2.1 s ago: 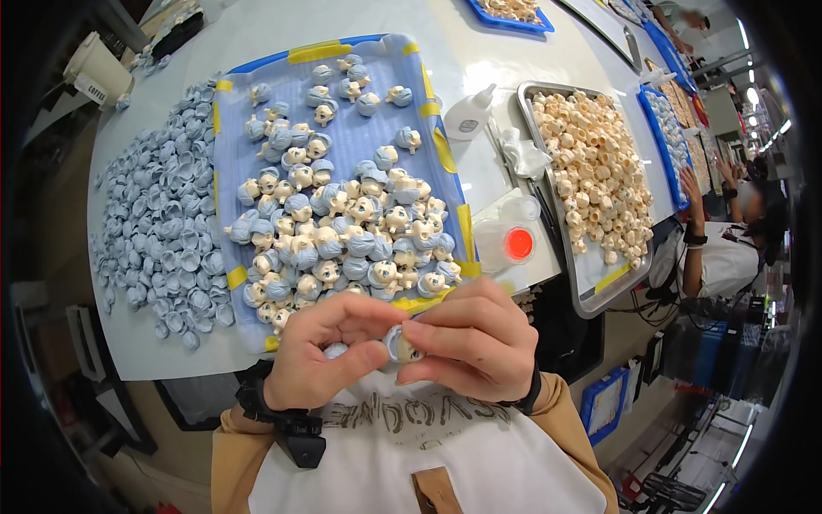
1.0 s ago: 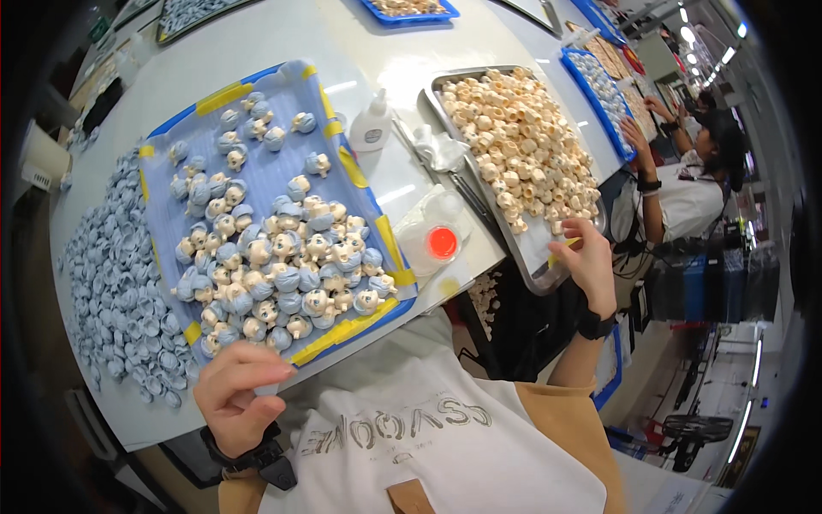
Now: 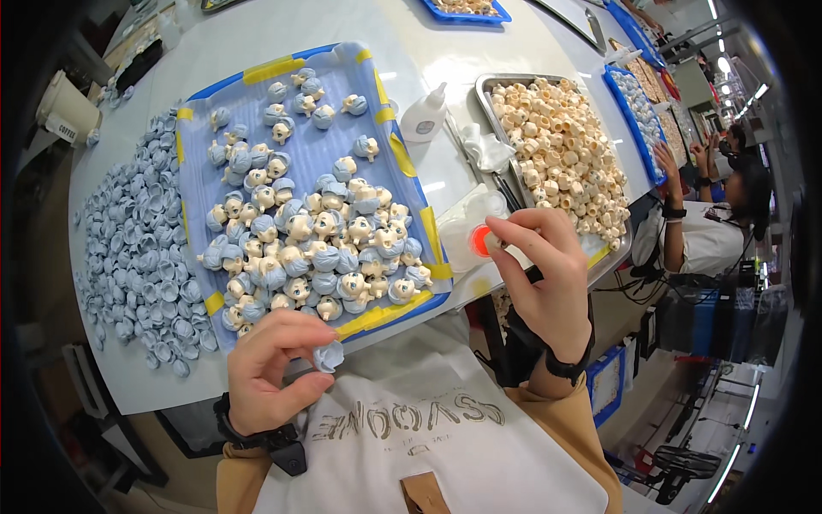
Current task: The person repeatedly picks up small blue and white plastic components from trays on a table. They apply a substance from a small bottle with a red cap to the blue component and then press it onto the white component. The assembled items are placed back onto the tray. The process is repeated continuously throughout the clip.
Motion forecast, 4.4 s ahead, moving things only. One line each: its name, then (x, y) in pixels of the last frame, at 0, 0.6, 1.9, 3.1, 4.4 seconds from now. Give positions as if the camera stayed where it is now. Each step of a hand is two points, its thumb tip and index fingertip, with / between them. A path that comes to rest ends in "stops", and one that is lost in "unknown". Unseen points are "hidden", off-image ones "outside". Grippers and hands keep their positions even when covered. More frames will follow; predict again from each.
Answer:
cream doll head piece: (493, 242) (495, 247) (348, 360) hidden hidden
pile of light blue hair shells: (139, 251) (139, 251) (139, 251) (139, 251) (167, 247)
left hand: (329, 380)/(325, 330) (338, 380)/(323, 332) (330, 375)/(302, 299) (209, 361)/(130, 346) (93, 301)/(95, 282)
right hand: (502, 250)/(497, 223) (501, 260)/(502, 237) (342, 381)/(329, 335) (351, 315)/(345, 237) (402, 305)/(386, 236)

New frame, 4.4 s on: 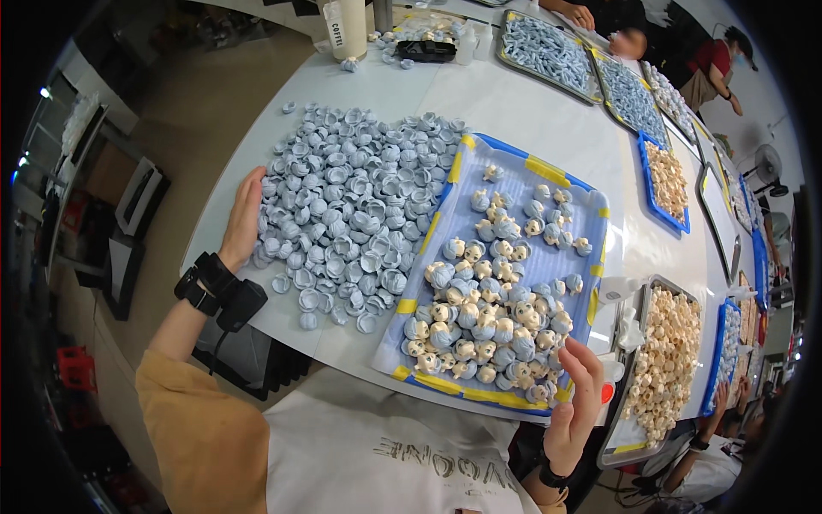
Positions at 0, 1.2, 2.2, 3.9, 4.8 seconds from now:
blue tray of assembled doll heads: (503, 272) (503, 271) (489, 268) (519, 280) (519, 280)
pile of light blue hair shells: (349, 208) (365, 235) stops
left hand: (256, 183)/(263, 168) (392, 367)/(393, 314) (371, 348)/(370, 306) (466, 155)/(488, 138) (413, 166)/(407, 154)
right hand: (564, 402)/(566, 353) (559, 421)/(568, 397) (537, 412)/(551, 385) (548, 425)/(567, 402) (543, 423)/(561, 398)

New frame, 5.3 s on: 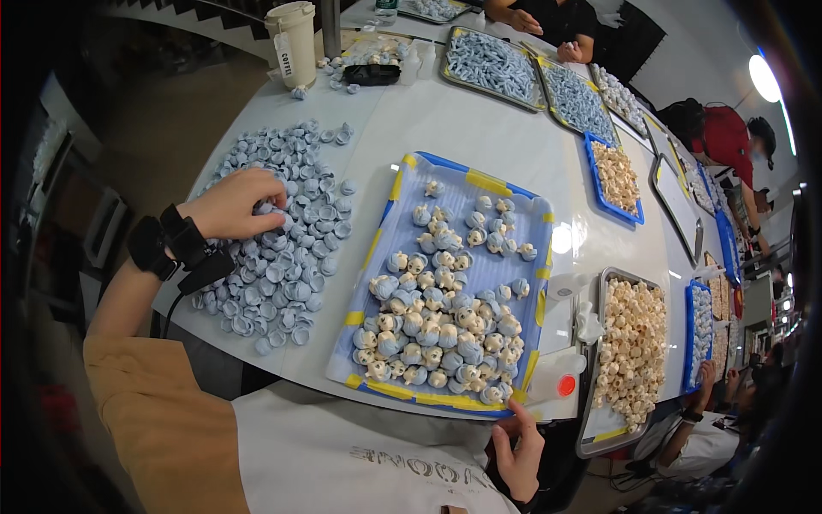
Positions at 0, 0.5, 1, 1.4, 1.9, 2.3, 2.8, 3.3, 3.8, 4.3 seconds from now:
left hand: (281, 220)/(273, 211) (354, 154)/(354, 126) (315, 181)/(310, 178) (276, 213)/(274, 223) (115, 267)/(113, 238) (191, 403)/(194, 387) (239, 319)/(194, 287) (217, 341)/(187, 301) (219, 353)/(179, 312) (158, 435)/(160, 385)
right hand: (498, 430)/(512, 403) (509, 432)/(528, 404) (503, 435)/(512, 413) (498, 435)/(510, 411) (522, 435)/(523, 425) (503, 435)/(501, 434) (522, 438)/(519, 430) (523, 417)/(518, 409) (523, 409)/(518, 403) (512, 403)/(510, 401)

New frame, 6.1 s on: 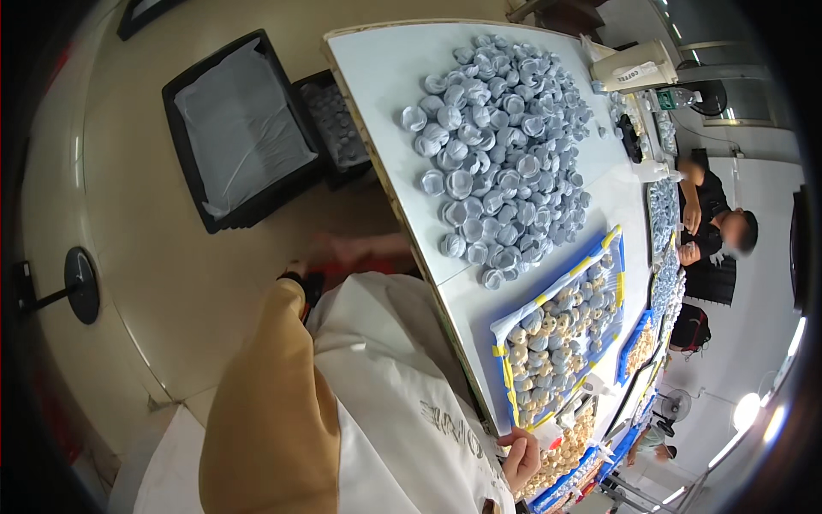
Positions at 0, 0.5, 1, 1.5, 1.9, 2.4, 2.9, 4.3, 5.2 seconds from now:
left hand: (306, 257)/(303, 261) (308, 269)/(302, 271) (294, 264)/(289, 265) (394, 154)/(405, 121) (490, 229)/(502, 153) (491, 222)/(499, 148) (627, 190)/(644, 113) (550, 104)/(558, 95) (541, 98)/(555, 98)
right hand: (523, 437)/(514, 430) (506, 453)/(499, 449) (506, 445)/(504, 442) (522, 434)/(510, 435) (525, 448)/(514, 442) (524, 448)/(515, 439) (501, 448)/(491, 440) (407, 452)/(396, 454) (437, 444)/(425, 442)

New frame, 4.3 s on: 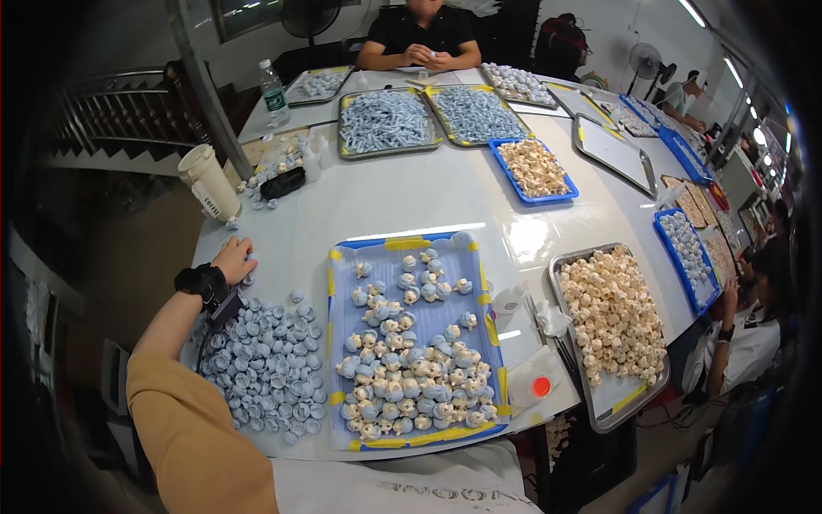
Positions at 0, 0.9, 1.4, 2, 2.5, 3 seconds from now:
handful of light blue hair shells: (248, 267) (244, 278) (244, 269) (230, 214) (209, 262) (352, 395)
left hand: (253, 266)/(248, 252) (244, 279)/(245, 264) (247, 265)/(245, 251) (234, 216)/(232, 204) (215, 227)/(224, 238) (353, 364)/(369, 359)
right hand: (530, 473)/(528, 481) (525, 454)/(519, 463) (522, 465)/(515, 471) (519, 499)/(511, 505) (573, 484)/(568, 482) (337, 464)/(318, 438)

